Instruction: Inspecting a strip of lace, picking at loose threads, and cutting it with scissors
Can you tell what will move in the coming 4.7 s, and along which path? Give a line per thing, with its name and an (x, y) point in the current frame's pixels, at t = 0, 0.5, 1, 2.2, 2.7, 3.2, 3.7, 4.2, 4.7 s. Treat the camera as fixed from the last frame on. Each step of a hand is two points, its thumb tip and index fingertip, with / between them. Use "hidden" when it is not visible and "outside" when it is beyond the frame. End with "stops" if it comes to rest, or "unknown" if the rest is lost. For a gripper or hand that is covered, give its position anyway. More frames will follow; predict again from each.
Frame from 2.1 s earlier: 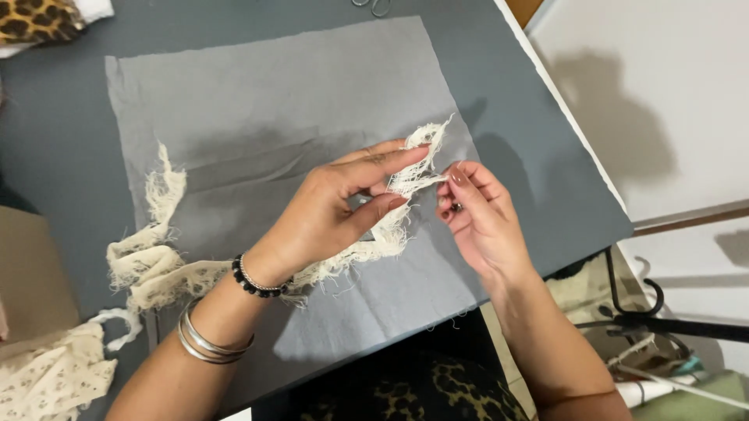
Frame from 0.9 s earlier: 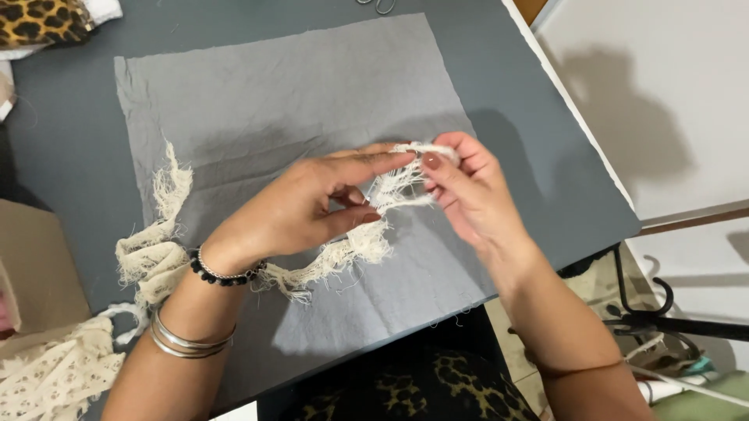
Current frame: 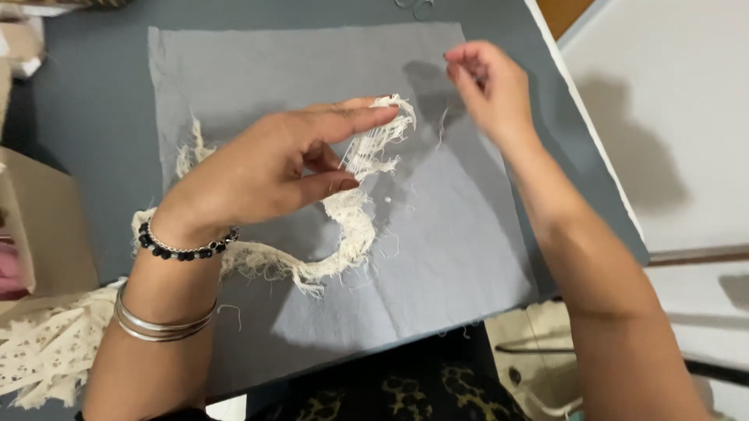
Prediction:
frayed cream lace strip: (349, 253) (331, 236) (329, 231) (327, 237) (327, 237) (332, 238) (343, 240) (612, 251) (627, 273)
large metal scissors: (415, 5) outside (475, 7) (379, 125) (379, 128) (402, 119) (447, 156) (637, 270) (632, 277)
left hand: (350, 183)/(398, 113) (329, 158)/(363, 71) (324, 103)/(329, 2) (333, 100)/outside (330, 101)/outside (352, 132)/(373, 35) (398, 166)/(438, 77) (593, 261)/(677, 214) (624, 261)/(696, 217)
right hand: (458, 68)/(451, 59) (421, 2)/(422, 2) (479, 44)/(496, 25) (364, 184)/(379, 176) (364, 186)/(380, 183) (392, 182)/(388, 174) (413, 216)/(429, 215) (618, 334)/(555, 301) (578, 310)/(593, 317)

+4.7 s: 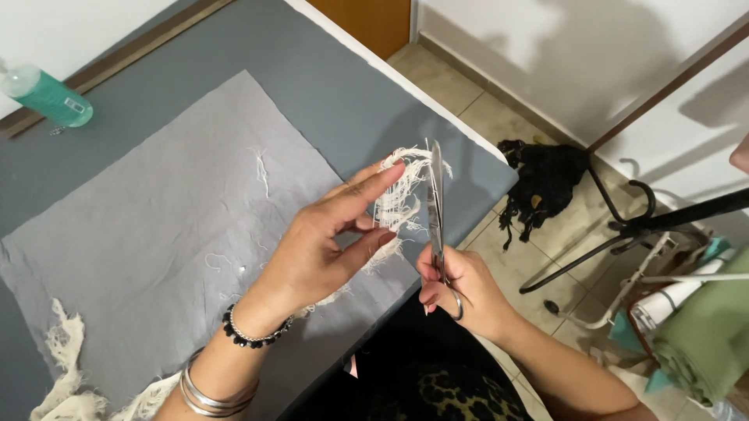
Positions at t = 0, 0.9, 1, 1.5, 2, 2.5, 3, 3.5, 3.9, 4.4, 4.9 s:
frayed cream lace strip: (380, 254) (315, 295) (314, 295) (310, 295) (304, 304) (279, 311) (222, 338) (243, 337) (281, 300) (322, 284) (320, 285)
large metal scissors: (438, 232) (414, 243) (414, 242) (419, 235) (424, 226) (405, 206) (385, 206) (426, 193) (464, 236) (426, 268) (428, 262)
left hand: (386, 238)/(400, 170) (356, 255)/(369, 191) (354, 257)/(367, 195) (348, 258)/(363, 194) (344, 269)/(356, 202) (299, 251)/(268, 185) (275, 268)/(217, 178) (280, 284)/(246, 182) (340, 236)/(306, 134) (373, 230)/(346, 127) (372, 226)/(353, 126)
right hand: (423, 284)/(436, 284) (402, 302)/(418, 288) (414, 303)/(419, 290) (428, 300)/(424, 288) (432, 301)/(419, 284) (337, 262)/(363, 253) (326, 276)/(347, 248) (361, 241)/(387, 233) (461, 297)/(431, 288) (433, 331)/(425, 316) (420, 315)/(437, 312)

